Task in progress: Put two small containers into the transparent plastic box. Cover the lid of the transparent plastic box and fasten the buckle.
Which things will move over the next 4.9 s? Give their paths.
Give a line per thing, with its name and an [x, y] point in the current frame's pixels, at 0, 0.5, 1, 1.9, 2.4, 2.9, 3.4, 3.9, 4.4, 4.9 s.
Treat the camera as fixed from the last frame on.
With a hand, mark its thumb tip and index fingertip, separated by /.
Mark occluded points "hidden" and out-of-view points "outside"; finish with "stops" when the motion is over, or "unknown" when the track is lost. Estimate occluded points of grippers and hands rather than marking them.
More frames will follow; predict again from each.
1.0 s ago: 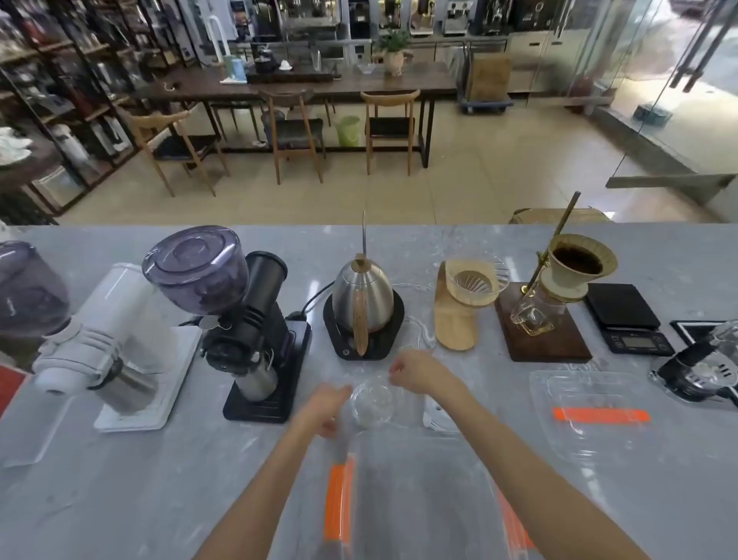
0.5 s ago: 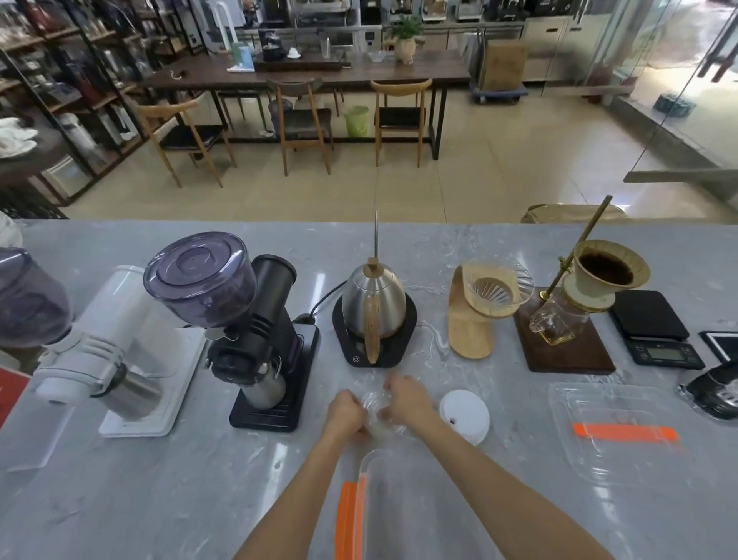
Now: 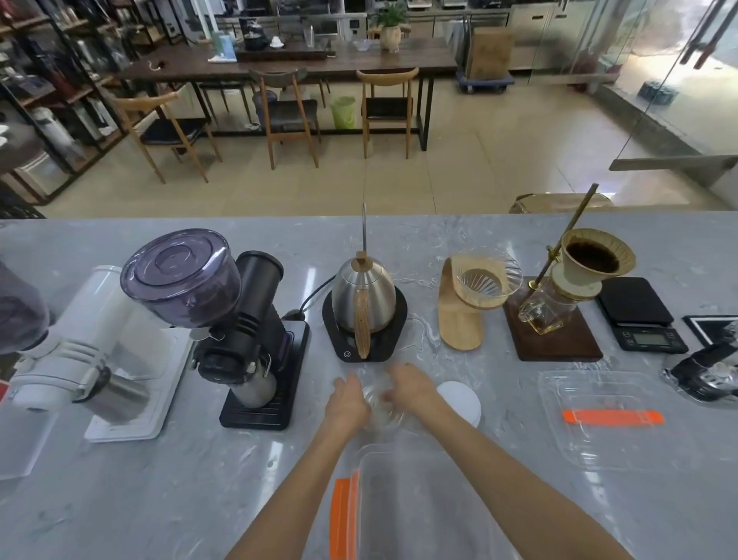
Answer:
small clear round container: [382, 408] [389, 412] [383, 409] [431, 532] [400, 527] [399, 523] [402, 522] [404, 522] [402, 529] [418, 529]
small white-lidded container: [457, 406] [451, 414] [452, 408] [489, 541] [457, 527] [456, 525] [456, 523] [460, 529] [461, 534] [476, 533]
left hand: [360, 403]/[355, 383] [386, 416]/[383, 385] [389, 429]/[382, 391] outside/[425, 491] [402, 532]/[400, 495] [403, 524]/[399, 485] [407, 525]/[410, 508] [417, 530]/[413, 504] [402, 533]/[416, 506] [354, 524]/[346, 462]
right hand: [383, 395]/[389, 371] [439, 432]/[433, 387] [445, 430]/[436, 386] outside/[461, 485] [473, 553]/[444, 499] [443, 557]/[431, 477] [448, 536]/[440, 478] [446, 540]/[442, 485] [447, 535]/[437, 476] [500, 501]/[505, 450]

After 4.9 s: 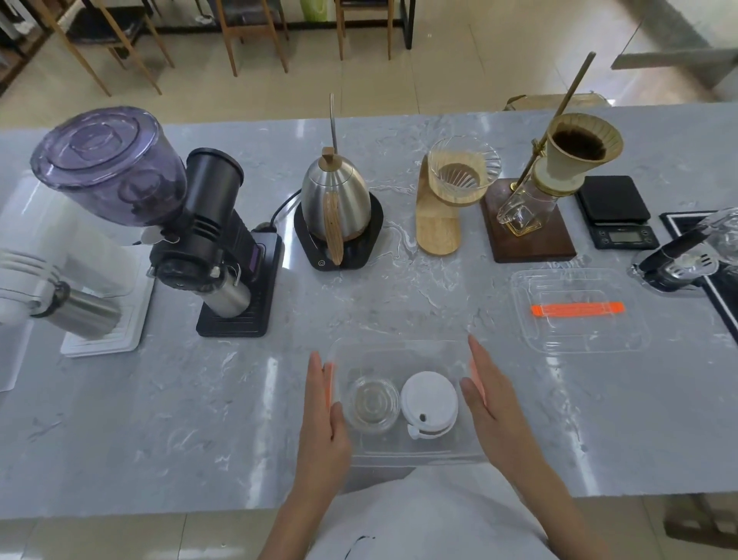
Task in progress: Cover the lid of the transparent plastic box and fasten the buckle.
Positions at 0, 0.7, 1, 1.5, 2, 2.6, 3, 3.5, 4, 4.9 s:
clear box lid with orange handle: [578, 309] [568, 313] [559, 279] [538, 296] [416, 376] [417, 386] [415, 386] [412, 371] stops
transparent plastic box with orange buckles: [404, 400] [415, 393] [414, 393] [423, 397] [416, 395] [415, 398] [414, 397] [412, 381] stops
left hand: [330, 406]/[317, 353] [337, 393]/[338, 346] [342, 387]/[338, 348] [336, 380]/[336, 348] [338, 383]/[336, 349] [337, 385]/[338, 353] [336, 384]/[338, 351] [351, 381]/[334, 358] [347, 373]/[344, 338] [368, 373]/[336, 332]
right hand: [464, 380]/[472, 337] [527, 330]/[538, 315] [540, 288]/[548, 264] [630, 300]/[611, 285] [495, 359]/[507, 331] [492, 383]/[504, 352] [489, 380]/[496, 357] [481, 357]/[486, 332] [483, 352]/[514, 328] [481, 376]/[492, 336]

